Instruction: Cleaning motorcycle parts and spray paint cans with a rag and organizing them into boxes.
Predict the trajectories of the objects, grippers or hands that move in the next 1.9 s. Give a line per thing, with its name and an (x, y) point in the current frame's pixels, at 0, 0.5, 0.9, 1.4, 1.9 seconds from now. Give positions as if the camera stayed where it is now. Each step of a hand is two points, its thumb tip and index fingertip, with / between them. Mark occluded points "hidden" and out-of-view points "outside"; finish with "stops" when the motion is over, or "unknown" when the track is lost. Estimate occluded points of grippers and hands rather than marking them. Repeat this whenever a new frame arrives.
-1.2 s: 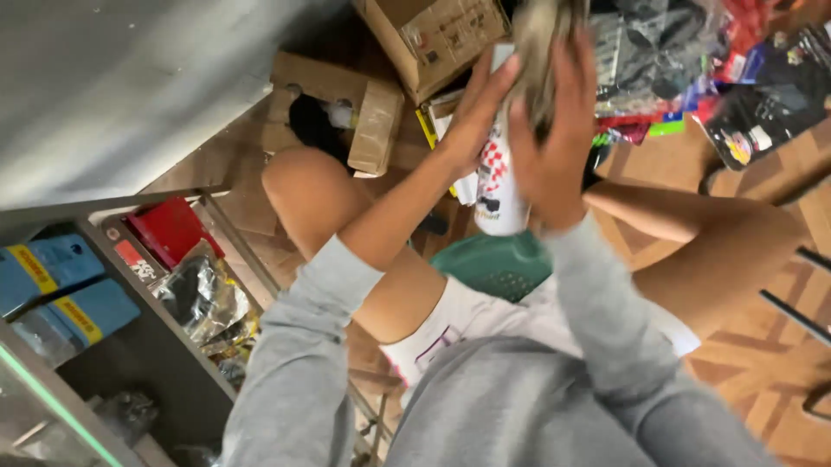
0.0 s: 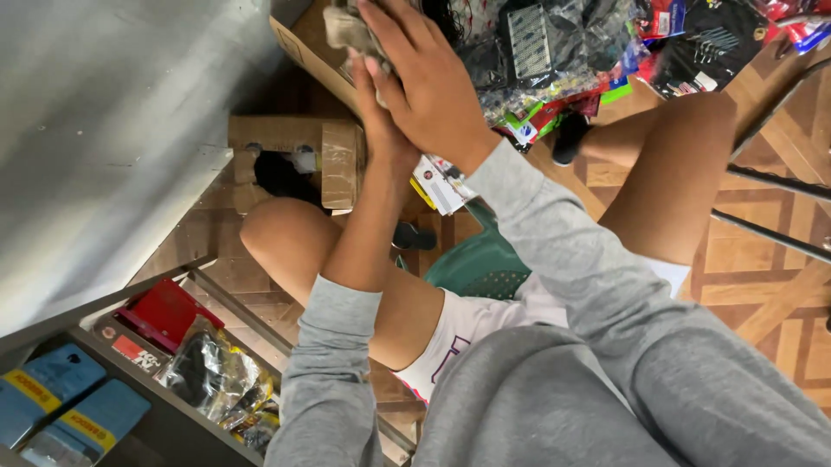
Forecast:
white spray paint can: (426, 149) (390, 98) (423, 79) (457, 81) (448, 85)
dirty beige rag: (351, 32) (450, 113) (461, 124) outside outside
left hand: (349, 63)/(381, 28) (304, 57)/(346, 21) (408, 59)/(406, 44) (450, 82)/(471, 79) (442, 78)/(471, 87)
right hand: (370, 68)/(363, 6) (431, 166)/(446, 94) (440, 155)/(459, 107) outside (431, 4)/outside

